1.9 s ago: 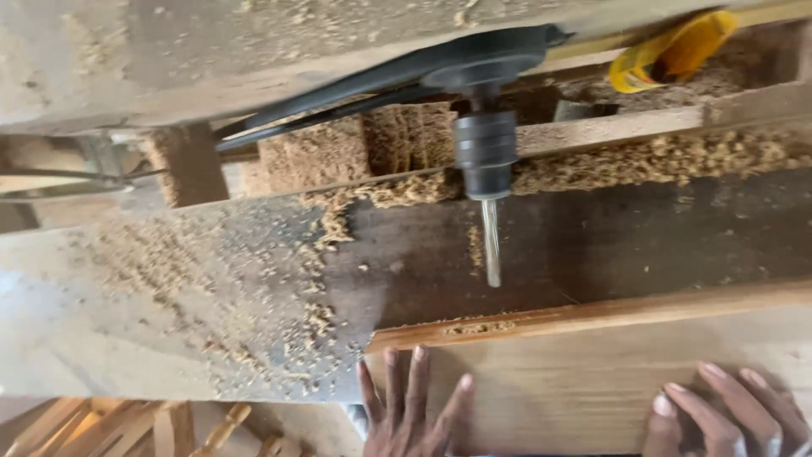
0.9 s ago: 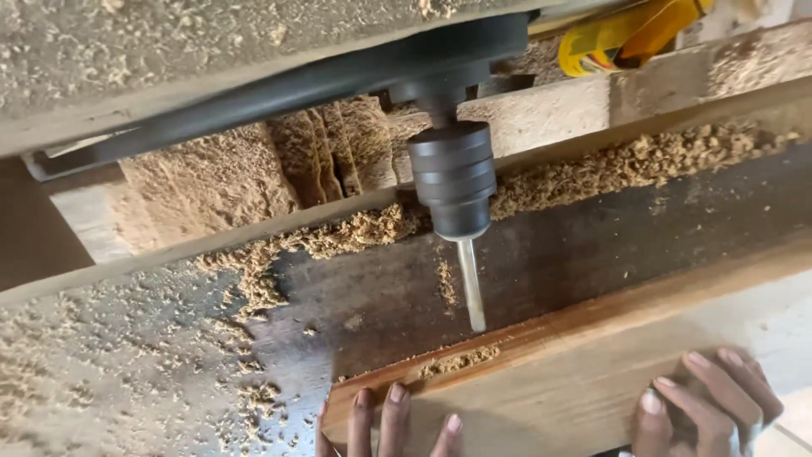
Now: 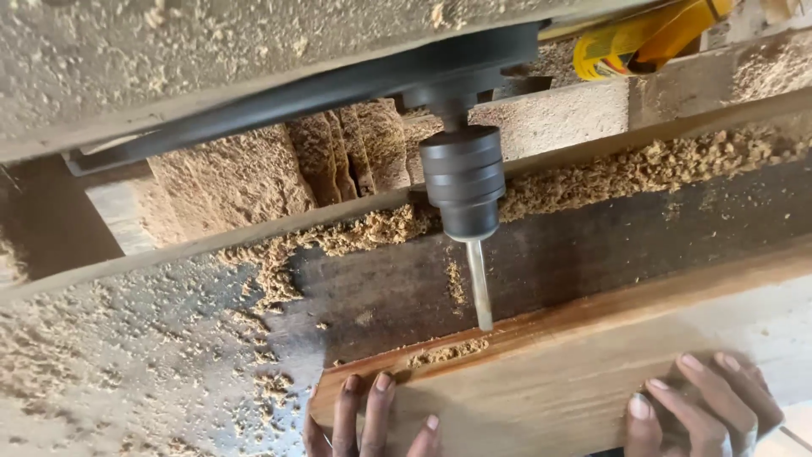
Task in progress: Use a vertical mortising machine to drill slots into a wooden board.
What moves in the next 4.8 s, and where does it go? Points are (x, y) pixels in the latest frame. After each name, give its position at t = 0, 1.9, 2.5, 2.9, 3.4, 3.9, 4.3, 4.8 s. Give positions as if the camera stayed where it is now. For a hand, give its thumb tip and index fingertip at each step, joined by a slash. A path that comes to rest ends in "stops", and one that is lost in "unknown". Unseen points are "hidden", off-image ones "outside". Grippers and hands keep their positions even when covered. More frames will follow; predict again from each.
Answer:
wooden board: (577, 383) (572, 352) (616, 376) (643, 397) (652, 398) (653, 398) (650, 392) (651, 389)
left hand: (430, 421)/(433, 405) (337, 434)/(319, 411) outside/(329, 437) outside/(335, 449) outside/(336, 447) outside/(333, 442) outside/(332, 440) outside/(330, 433)
right hand: (649, 398)/(655, 390) (654, 380)/(665, 376) (664, 386)/(665, 382) (678, 396)/(675, 391) (678, 390)/(680, 385) (684, 393)/(683, 385) (684, 387)/(682, 379) (692, 386)/(691, 382)

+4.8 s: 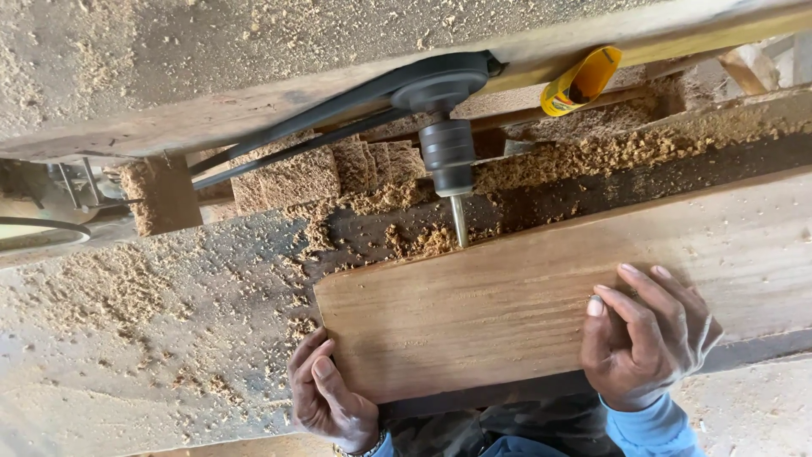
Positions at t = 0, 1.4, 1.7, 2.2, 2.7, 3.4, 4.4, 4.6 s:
wooden board: (565, 294) (562, 288) (562, 286) (560, 282) (571, 290) (596, 310) (538, 277) (535, 274)
left hand: (321, 361)/(337, 346) (312, 357)/(328, 342) (309, 357)/(327, 341) (306, 353)/(326, 337) (357, 337)/(338, 308) (349, 332)/(327, 291) (289, 383)/(308, 350) (290, 381)/(309, 351)
right hand: (599, 296)/(599, 295) (599, 289)/(599, 284) (600, 287)/(597, 284) (597, 283)/(596, 281) (603, 285)/(602, 280) (616, 304)/(614, 300) (602, 282)/(600, 280) (600, 277)/(597, 276)

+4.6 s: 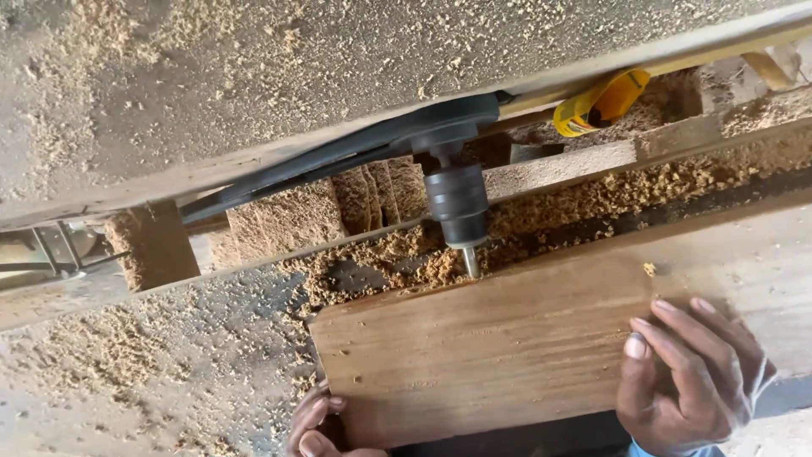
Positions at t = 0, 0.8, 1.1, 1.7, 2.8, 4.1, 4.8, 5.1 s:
wooden board: (568, 330) (593, 333) (628, 337) (617, 379) (565, 328) (648, 373) (586, 340) (565, 353)
left hand: (305, 449)/(324, 409) (365, 385)/(338, 347) (384, 330)/(364, 289) (336, 437)/(323, 399) outside/(313, 408) (363, 346)/(358, 313) (362, 346)/(350, 333) (375, 374)/(362, 355)
right hand: (644, 336)/(640, 332) (642, 327)/(639, 320) (652, 337)/(651, 331) (647, 381)/(644, 366) (639, 336)/(637, 330) (659, 378)/(671, 361) (617, 350)/(628, 333) (617, 363)/(625, 349)

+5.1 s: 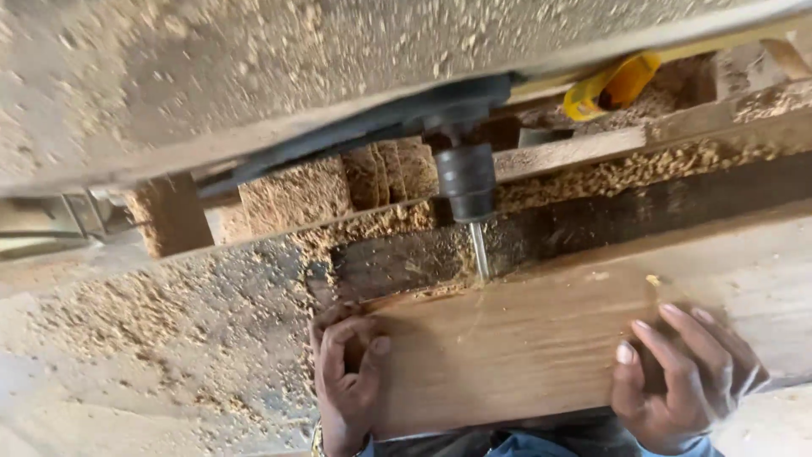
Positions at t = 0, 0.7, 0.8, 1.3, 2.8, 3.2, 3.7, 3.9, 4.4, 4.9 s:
wooden board: (577, 334) (560, 343) (559, 344) (557, 345) (556, 324) (559, 319) (564, 310) (566, 308) (577, 314) (606, 326)
left hand: (388, 347)/(376, 329) (393, 370)/(385, 360) (394, 373)/(384, 360) (397, 368)/(383, 355) (392, 332)/(378, 308) (389, 323)/(375, 297) (389, 311)/(375, 281) (386, 308)/(370, 275) (389, 304)/(373, 275) (385, 305)/(364, 275)
right hand: (629, 346)/(638, 333) (626, 370)/(641, 358) (628, 372)/(640, 362) (632, 365)/(640, 359) (643, 353)/(652, 341) (645, 346)/(649, 338) (654, 339)/(654, 328) (655, 332)/(657, 324) (676, 328)/(669, 324) (650, 336)/(655, 315)

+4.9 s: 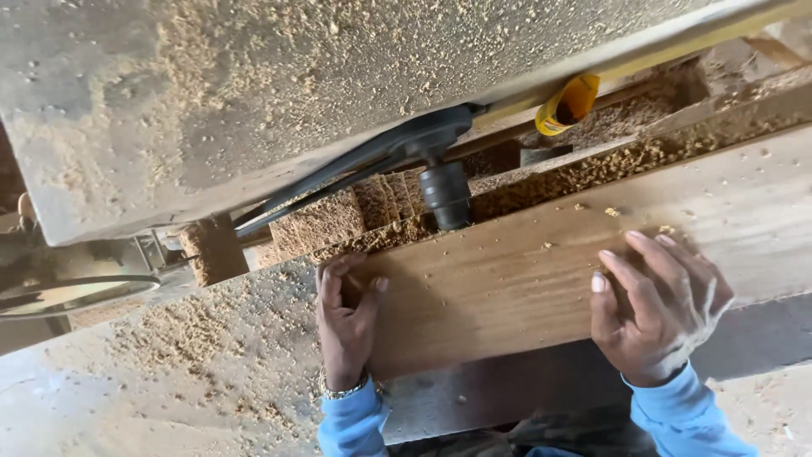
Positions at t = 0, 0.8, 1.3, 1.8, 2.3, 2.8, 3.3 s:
wooden board: (565, 270) (550, 306) (532, 305) (523, 285) (522, 274) (530, 263) (599, 277)
left hand: (386, 281)/(366, 258) (404, 331)/(387, 318) (405, 330)/(388, 320) (388, 301)/(379, 294) (395, 286)/(374, 265) (383, 275)/(365, 253) (374, 276)/(367, 257)
right hand: (601, 273)/(605, 256) (615, 311)/(619, 302) (614, 319)/(625, 303) (609, 292)/(616, 285) (620, 279)/(621, 271) (626, 265)/(623, 261) (627, 280)/(618, 270)

